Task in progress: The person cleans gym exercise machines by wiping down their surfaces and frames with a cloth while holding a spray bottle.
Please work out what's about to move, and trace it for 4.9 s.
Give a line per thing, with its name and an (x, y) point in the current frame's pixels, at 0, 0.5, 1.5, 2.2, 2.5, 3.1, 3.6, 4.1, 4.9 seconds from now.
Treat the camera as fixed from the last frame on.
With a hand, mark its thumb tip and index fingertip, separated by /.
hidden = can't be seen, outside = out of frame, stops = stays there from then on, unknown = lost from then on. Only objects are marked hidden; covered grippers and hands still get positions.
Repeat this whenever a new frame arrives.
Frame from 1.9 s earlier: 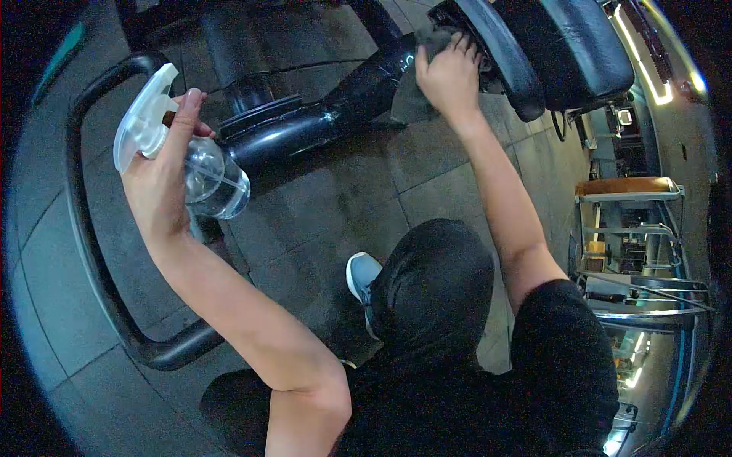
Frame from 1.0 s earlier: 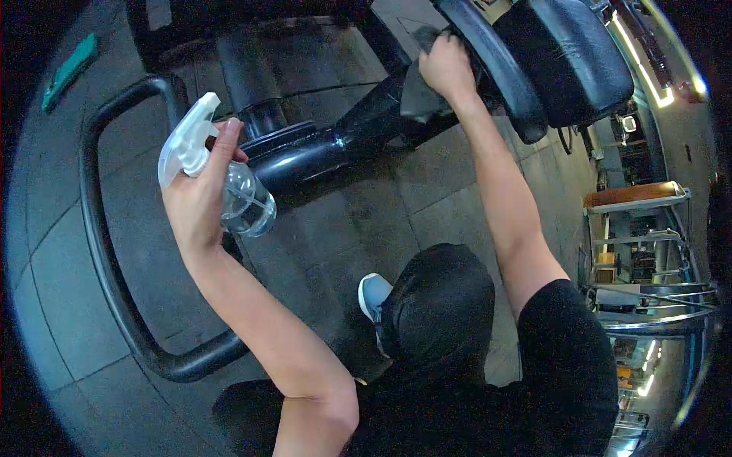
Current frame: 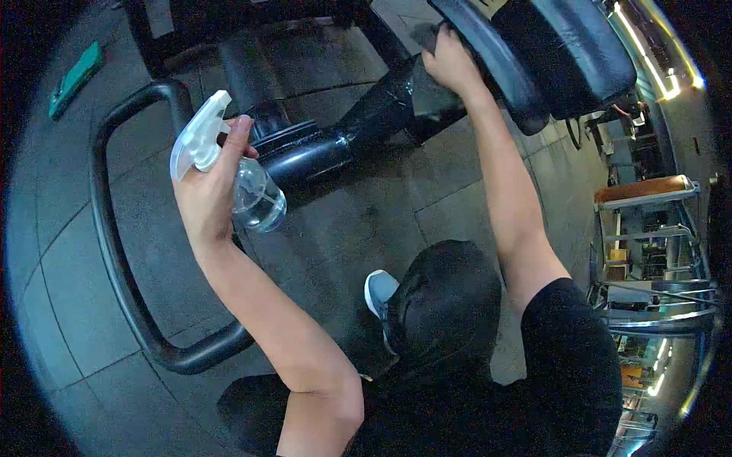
clear spray bottle with white trigger: (240, 183) (222, 189) (219, 174) (219, 173) (217, 174) (199, 189) (210, 170) (213, 187) (213, 180)
dark gray cleaning cloth: (430, 75) (454, 105) (452, 107) (447, 88) (445, 85) (443, 86) (456, 79) (410, 102) (421, 105)
left hand: (246, 122)/(232, 113) (223, 128)/(214, 124) (218, 122)/(209, 121) (220, 118)/(211, 115) (219, 118)/(212, 117) (193, 129)/(188, 125) (208, 113)/(204, 112) (212, 132)/(205, 130) (212, 124)/(202, 117)
right hand: (424, 51)/(442, 30) (463, 108)/(481, 81) (454, 120)/(459, 88) (437, 104)/(473, 65) (424, 99)/(459, 57) (427, 92)/(463, 57) (410, 56)/(463, 40) (399, 78)/(421, 46) (428, 86)/(466, 67)

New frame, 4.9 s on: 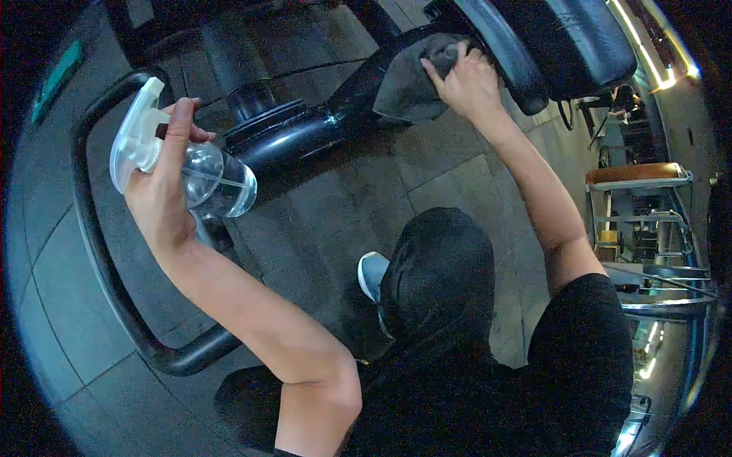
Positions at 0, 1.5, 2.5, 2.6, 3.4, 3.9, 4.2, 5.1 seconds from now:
clear spray bottle with white trigger: (192, 168) (204, 167) (251, 176) (261, 185) (274, 394) (227, 366) (257, 355) (262, 384)
dark gray cleaning cloth: (417, 80) (345, 117) (401, 110) (398, 100) (359, 131) (369, 119) (339, 143) (376, 133)
left hand: (188, 104)/(177, 99) (201, 107)/(196, 108) (267, 111)/(250, 109) (276, 120)/(257, 118) (245, 454)/(229, 402) (176, 393)/(178, 356) (216, 400)/(208, 351) (260, 423)/(228, 388)
right hand: (426, 61)/(466, 42) (348, 122)/(336, 104) (415, 94)/(431, 83) (442, 73)/(432, 67) (383, 102)/(363, 95) (400, 100)/(375, 88) (370, 120)/(354, 117) (375, 147)/(369, 136)

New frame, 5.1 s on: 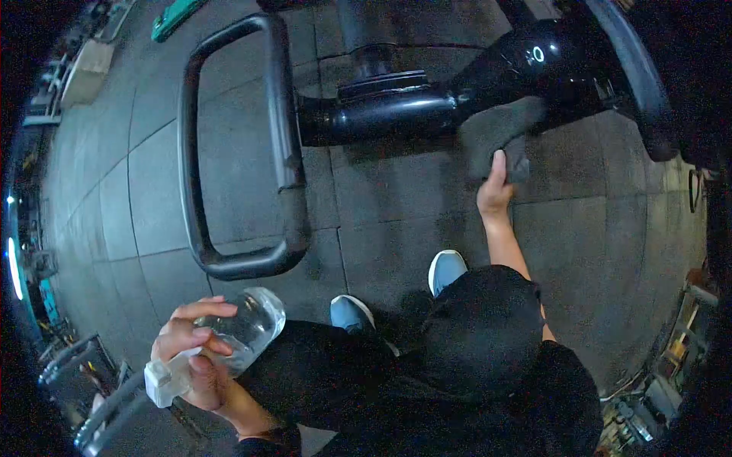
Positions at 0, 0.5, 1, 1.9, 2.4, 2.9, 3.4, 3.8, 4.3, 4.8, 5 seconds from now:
clear spray bottle with white trigger: (226, 343) (222, 327) (223, 332) (226, 334) (237, 325) (215, 334) (153, 359) (134, 303) (130, 294) (141, 333) (144, 368)
dark gray cleaning cloth: (498, 135) (418, 88) (347, 94) (337, 81) (419, 90) (305, 111) (302, 37) (277, 116) (282, 113) (281, 113) (317, 101)
left hand: (198, 370)/(198, 329) (200, 364)/(202, 329) (214, 380)/(212, 336) (218, 356)/(223, 326) (227, 371)/(223, 329) (228, 368)/(216, 333) (140, 351)/(163, 329) (117, 287)/(122, 268) (106, 279)/(115, 276) (132, 328)/(130, 309) (111, 355)/(106, 340)
right hand: (492, 150)/(490, 135) (387, 113)/(391, 78) (337, 133)/(328, 103) (316, 94)/(339, 90) (401, 93)/(421, 76) (314, 97)/(311, 94) (299, 44)/(293, 47) (273, 135)/(274, 110) (297, 154)/(307, 127) (288, 146)/(296, 109) (319, 135)/(323, 111)

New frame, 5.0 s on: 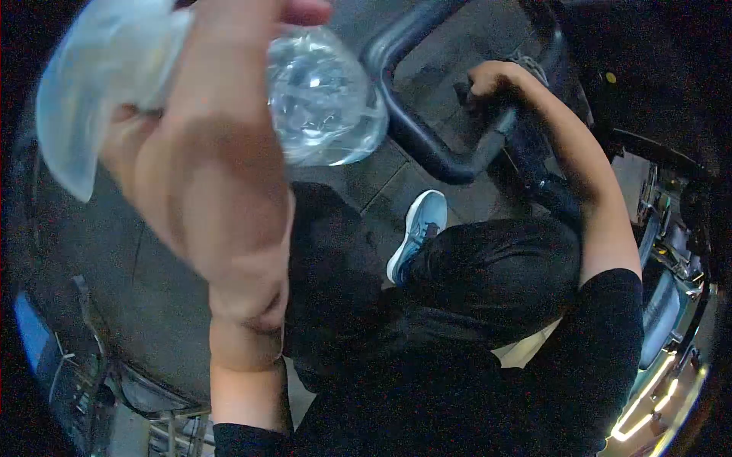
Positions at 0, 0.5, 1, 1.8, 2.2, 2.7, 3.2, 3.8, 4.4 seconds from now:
clear spray bottle with white trigger: (269, 91) (375, 80) (355, 92) (364, 67) (349, 81) (360, 73) (401, 63) (382, 86) (297, 124)
dark gray cleaning cloth: (498, 86) (545, 49) (506, 102) (540, 64) (534, 85) (557, 35) (533, 71) (521, 100) (552, 43)
left hand: outside outside outside outside outside outside outside outside outside/(251, 6)
right hand: (472, 98)/(485, 89) (533, 52)/(538, 46) (511, 117)/(513, 97) (537, 46)/(556, 57) (522, 74)/(551, 89) (539, 27)/(549, 42) (528, 57)/(544, 66) (512, 86)/(544, 98) (544, 39)/(561, 50)

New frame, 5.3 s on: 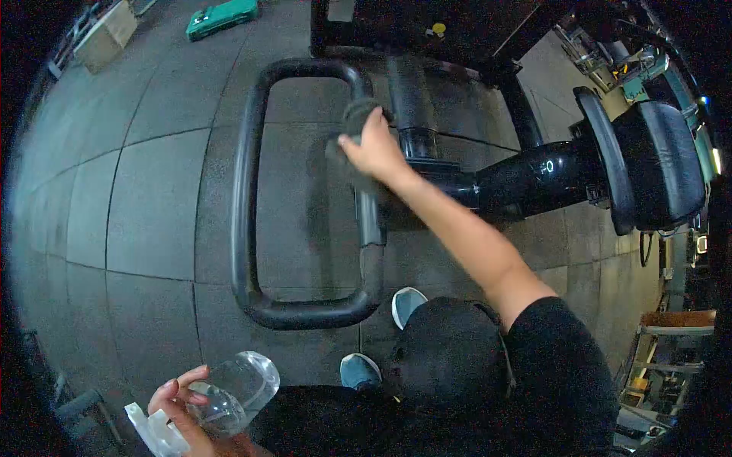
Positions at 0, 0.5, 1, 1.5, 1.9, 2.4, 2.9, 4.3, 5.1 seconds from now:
clear spray bottle with white trigger: (212, 406) (216, 412) (206, 382) (202, 412) (199, 404) (194, 405) (193, 417) (198, 381) (229, 452)
dark gray cleaning cloth: (357, 131) (360, 138) (360, 102) (352, 218) (230, 276) (246, 214) (252, 112) (268, 74) (355, 115)
left hand: (159, 403)/(164, 378) (163, 412)/(166, 383) (154, 370)/(169, 352) (164, 394)/(174, 374) (166, 391)/(176, 373) (162, 395)/(169, 376) (163, 411)/(169, 392) (164, 376)/(173, 362) (194, 453)/(193, 425)
right hand: (341, 141)/(382, 110) (344, 153)/(384, 119) (340, 103)/(372, 87) (361, 218)/(345, 187) (242, 282)/(223, 266) (231, 217)/(232, 201) (235, 118)/(238, 109) (255, 86)/(263, 72) (394, 94)/(387, 84)

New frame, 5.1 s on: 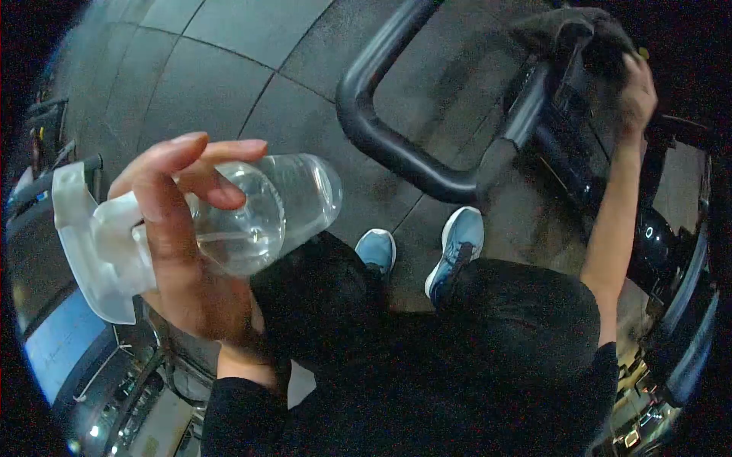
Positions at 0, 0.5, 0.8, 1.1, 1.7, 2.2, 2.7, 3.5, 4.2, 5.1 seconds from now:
clear spray bottle with white trigger: (212, 223) (188, 274) (202, 266) (232, 239) hidden hidden hidden hidden hidden hidden
dark gray cleaning cloth: (583, 40) (382, 160) (377, 135) (395, 143) hidden hidden hidden hidden hidden hidden
left hand: (143, 183)/(188, 139) (106, 259)/(160, 173) (117, 233)/(161, 160) (131, 214)/(174, 143) unknown
right hand: (626, 61)/(622, 50) (409, 195)/(394, 160) (385, 171)/(417, 132) (394, 174)/(422, 140) unknown

